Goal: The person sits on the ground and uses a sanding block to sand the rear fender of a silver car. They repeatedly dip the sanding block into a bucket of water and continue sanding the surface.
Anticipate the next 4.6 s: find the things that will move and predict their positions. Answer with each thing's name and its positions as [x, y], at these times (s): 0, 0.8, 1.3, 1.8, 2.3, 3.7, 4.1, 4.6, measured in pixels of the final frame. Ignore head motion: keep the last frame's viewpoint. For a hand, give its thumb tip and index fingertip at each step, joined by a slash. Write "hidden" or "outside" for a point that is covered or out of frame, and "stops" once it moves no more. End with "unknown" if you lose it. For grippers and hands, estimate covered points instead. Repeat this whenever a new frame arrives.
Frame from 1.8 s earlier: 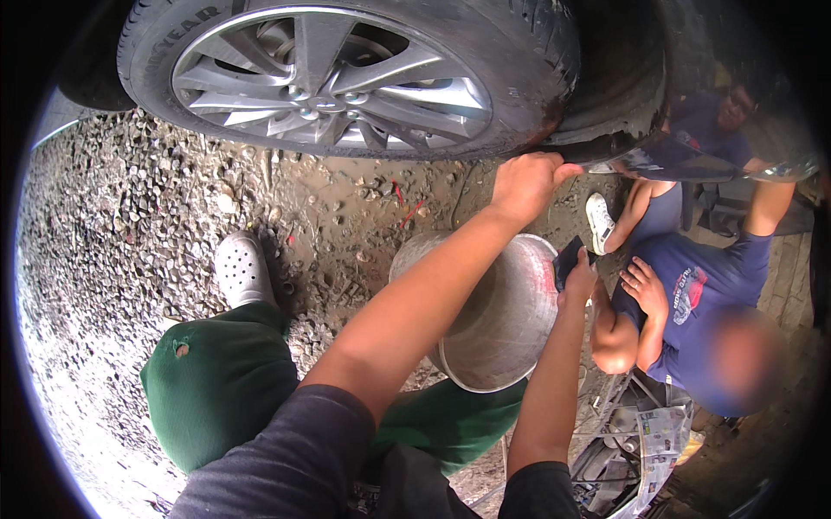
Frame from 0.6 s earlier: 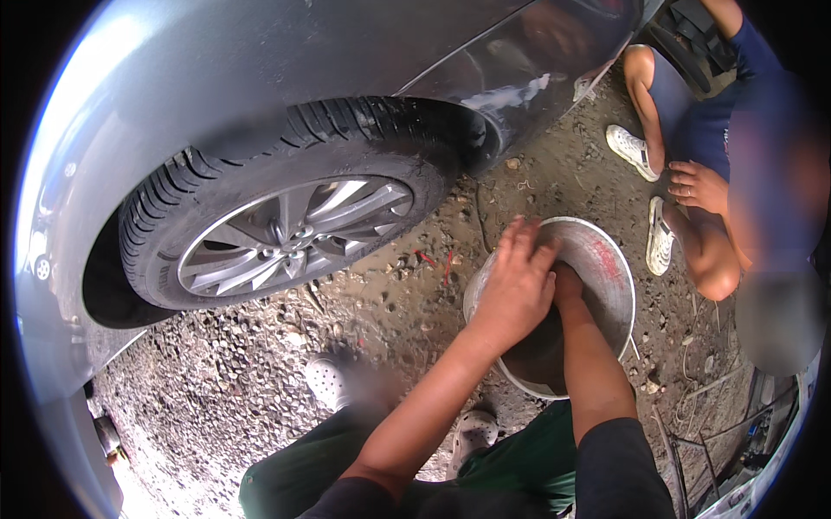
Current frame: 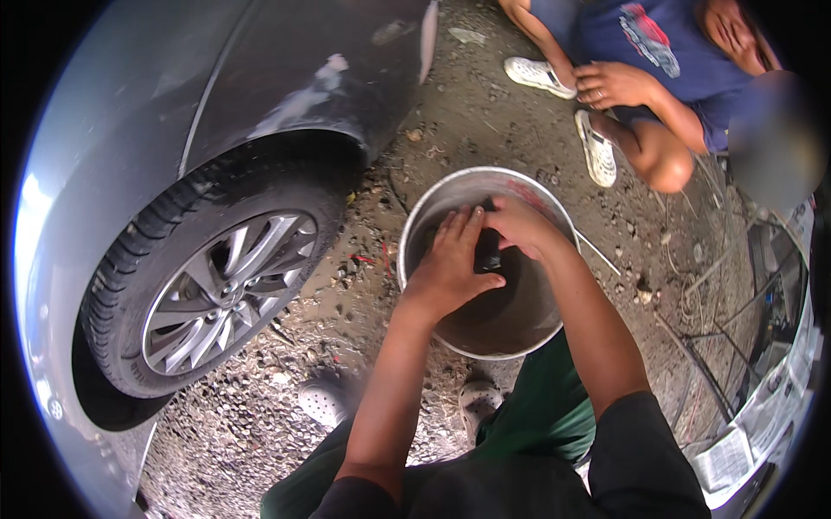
black sandpaper sanding block: [488, 252] [449, 251] [441, 236] [426, 209] [420, 245] [275, 155] [229, 188] [212, 190]
left hand: [491, 270]/[475, 208] [443, 249]/[448, 231] [453, 258]/[452, 255] [468, 270]/[438, 225] [403, 231]/[400, 217] [263, 35]/outside [224, 53]/[323, 8] [210, 71]/[323, 24]
right hand: [474, 216]/[472, 214] [464, 270]/[456, 264] [485, 217]/[497, 229] [435, 206]/[412, 216] [438, 256]/[407, 248] [271, 182]/[280, 120] [228, 193]/[235, 147] [225, 189]/[232, 140]

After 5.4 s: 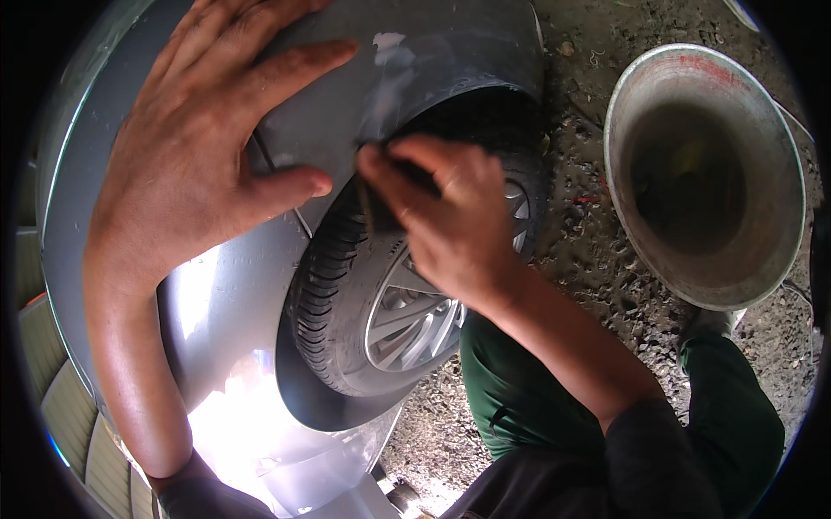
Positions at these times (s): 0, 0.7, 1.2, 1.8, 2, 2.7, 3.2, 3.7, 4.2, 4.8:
black sandpaper sanding block: [390, 192] [383, 209] [387, 199] [422, 166] [407, 166] [414, 144] [410, 125] [395, 153] [367, 193] [374, 192]
left hand: [270, 171]/[328, 48] [272, 184]/[330, 54] [280, 192]/[331, 55] [267, 185]/[329, 57] [270, 176]/[338, 55] [255, 163]/[329, 53] [244, 139]/[324, 51] [246, 134]/[319, 50] stops
right hand: [386, 212]/[357, 176] [399, 199]/[364, 163] [395, 203]/[362, 169] [429, 190]/[394, 133] [411, 193]/[377, 143] [409, 174]/[380, 136] [413, 151]/[381, 106] [414, 161]/[374, 117] [395, 169]/[352, 135] [396, 176]/[358, 136]

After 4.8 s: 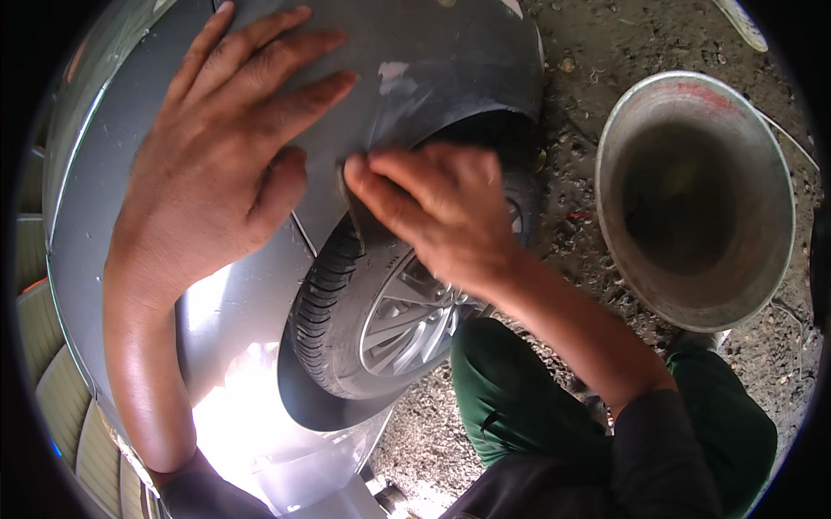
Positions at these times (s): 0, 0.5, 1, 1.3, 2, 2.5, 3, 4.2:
black sandpaper sanding block: [371, 208] [385, 203] [408, 125] [409, 126] [419, 157] [412, 102] [413, 100] hidden
right hand: [393, 192]/[357, 153] [410, 189]/[370, 155] [435, 154]/[397, 103] [433, 148]/[398, 100] [438, 157]/[401, 111] [437, 138]/[400, 85] [419, 140]/[402, 81] [663, 184]/[665, 182]

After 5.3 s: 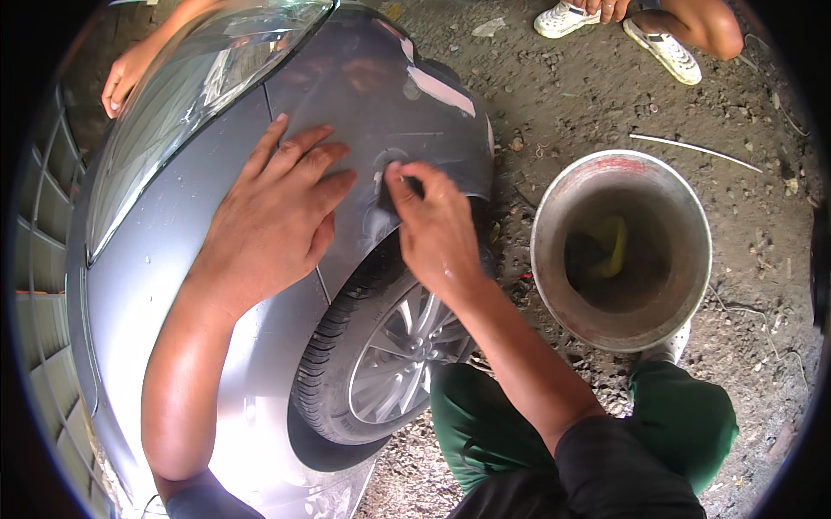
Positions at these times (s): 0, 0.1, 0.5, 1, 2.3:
black sandpaper sanding block: [393, 191] [406, 181] [376, 203] [371, 209] [416, 202]
left hand: [316, 211]/[342, 178] [312, 214]/[340, 180] [303, 213]/[338, 179] [304, 216]/[336, 180] [292, 200]/[343, 157]
right hand: [410, 210]/[398, 165] [408, 210]/[395, 165] [401, 215]/[387, 178] [402, 215]/[387, 179] [414, 222]/[417, 186]

